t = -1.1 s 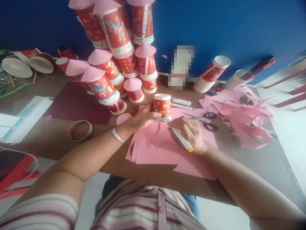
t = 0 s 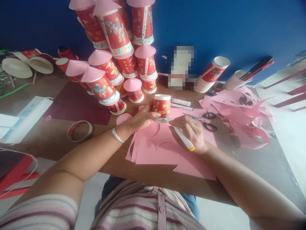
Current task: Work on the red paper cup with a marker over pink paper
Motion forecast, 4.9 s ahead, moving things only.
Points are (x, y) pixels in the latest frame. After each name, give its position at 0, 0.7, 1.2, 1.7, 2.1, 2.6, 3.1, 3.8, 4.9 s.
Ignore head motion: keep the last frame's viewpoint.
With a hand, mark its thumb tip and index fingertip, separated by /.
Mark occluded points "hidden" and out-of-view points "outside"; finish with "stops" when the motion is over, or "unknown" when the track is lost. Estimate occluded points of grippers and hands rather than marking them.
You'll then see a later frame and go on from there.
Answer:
white marker with orange end: (184, 139) (184, 139) (184, 141) (183, 140) (183, 140) (183, 140) (183, 141) (178, 143) (180, 141)
right hand: (172, 124)/(167, 124) (172, 125)/(167, 123) (171, 126)/(167, 127) (171, 126)/(167, 126) (171, 126)/(167, 126) (171, 126)/(166, 125) (170, 127)/(166, 126) (165, 132)/(161, 131) (167, 129)/(163, 126)

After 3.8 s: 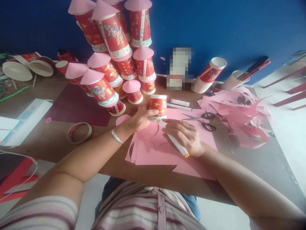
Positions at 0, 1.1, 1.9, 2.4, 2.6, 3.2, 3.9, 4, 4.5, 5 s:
right hand: (164, 133)/(160, 132) (166, 129)/(162, 127) (166, 130)/(162, 128) (167, 129)/(163, 129) (166, 130)/(163, 128) (169, 127)/(163, 125) (169, 127)/(165, 126) (169, 127)/(164, 126) (168, 128)/(162, 124) (169, 129)/(163, 127)

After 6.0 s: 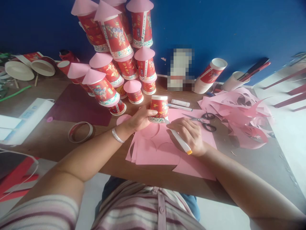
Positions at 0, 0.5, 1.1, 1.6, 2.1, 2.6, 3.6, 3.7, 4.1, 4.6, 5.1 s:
white marker with orange end: (181, 141) (181, 141) (181, 143) (177, 143) (177, 136) (179, 137) (175, 129) stops
left hand: (159, 111)/(164, 106) (159, 112)/(164, 106) (159, 112)/(164, 105) (158, 110)/(162, 108) (152, 106)/(161, 101) (152, 104)/(159, 101) (154, 109)/(162, 99) (155, 107)/(162, 100) (153, 99)/(161, 100) (156, 102)/(162, 104) (159, 105)/(163, 103)
right hand: (169, 128)/(165, 128) (169, 128)/(166, 127) (169, 129)/(165, 129) (168, 133)/(162, 133) (173, 130)/(165, 127) (170, 129)/(167, 128) (170, 125)/(163, 124) stops

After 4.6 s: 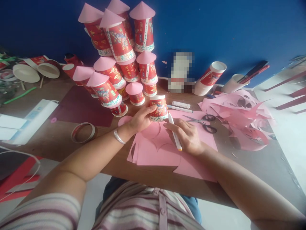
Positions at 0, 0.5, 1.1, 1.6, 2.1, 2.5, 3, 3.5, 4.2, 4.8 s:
red patterned paper cup: (158, 108) (158, 108) (158, 108) (159, 108) (159, 108) (160, 108) (162, 109) (165, 109) (165, 112) (162, 109)
white marker with orange end: (175, 131) (176, 131) (176, 130) (177, 128) (177, 128) (177, 127) (178, 126) (183, 118) (182, 117) (185, 120)
left hand: (157, 104)/(163, 105) (160, 107)/(164, 105) (158, 107)/(161, 104) (157, 107)/(163, 99) (158, 108)/(166, 99) (162, 111)/(164, 108) (171, 122)/(164, 108) (172, 123)/(167, 106) (171, 123)/(171, 109) (170, 121)/(163, 108)
right hand: (168, 127)/(163, 125) (170, 127)/(164, 124) (170, 126)/(164, 123) (170, 126)/(163, 121) (170, 125)/(163, 120) (171, 125)/(164, 120) (170, 123)/(166, 119) (174, 119)/(173, 108) (173, 119)/(172, 106) (176, 121)/(173, 109)

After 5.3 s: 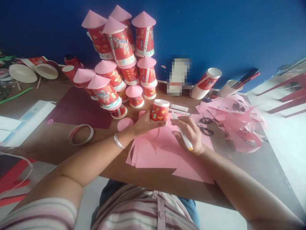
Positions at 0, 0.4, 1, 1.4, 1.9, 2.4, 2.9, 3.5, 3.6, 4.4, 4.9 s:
white marker with orange end: (183, 133) (188, 139) (188, 140) (186, 140) (185, 139) (185, 139) (185, 139) (186, 138) (186, 138) (185, 140) (186, 140)
left hand: (169, 124)/(163, 111) (168, 122)/(163, 112) (172, 127)/(164, 112) stops
right hand: (172, 132)/(168, 119) (175, 128)/(168, 122) (175, 126)/(170, 123) (173, 125)/(168, 124) (174, 125)/(171, 126) (173, 125)/(171, 126) (174, 125)/(170, 126) (175, 124)/(170, 124) (175, 123)/(171, 124) (174, 126)/(170, 126) (173, 126)/(170, 126)

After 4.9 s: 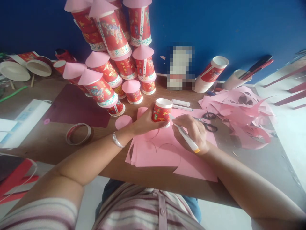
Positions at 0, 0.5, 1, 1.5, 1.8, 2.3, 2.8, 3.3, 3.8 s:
white marker with orange end: (188, 139) (187, 138) (186, 137) (184, 138) (185, 137) (185, 137) (186, 137) (186, 138) (184, 130)

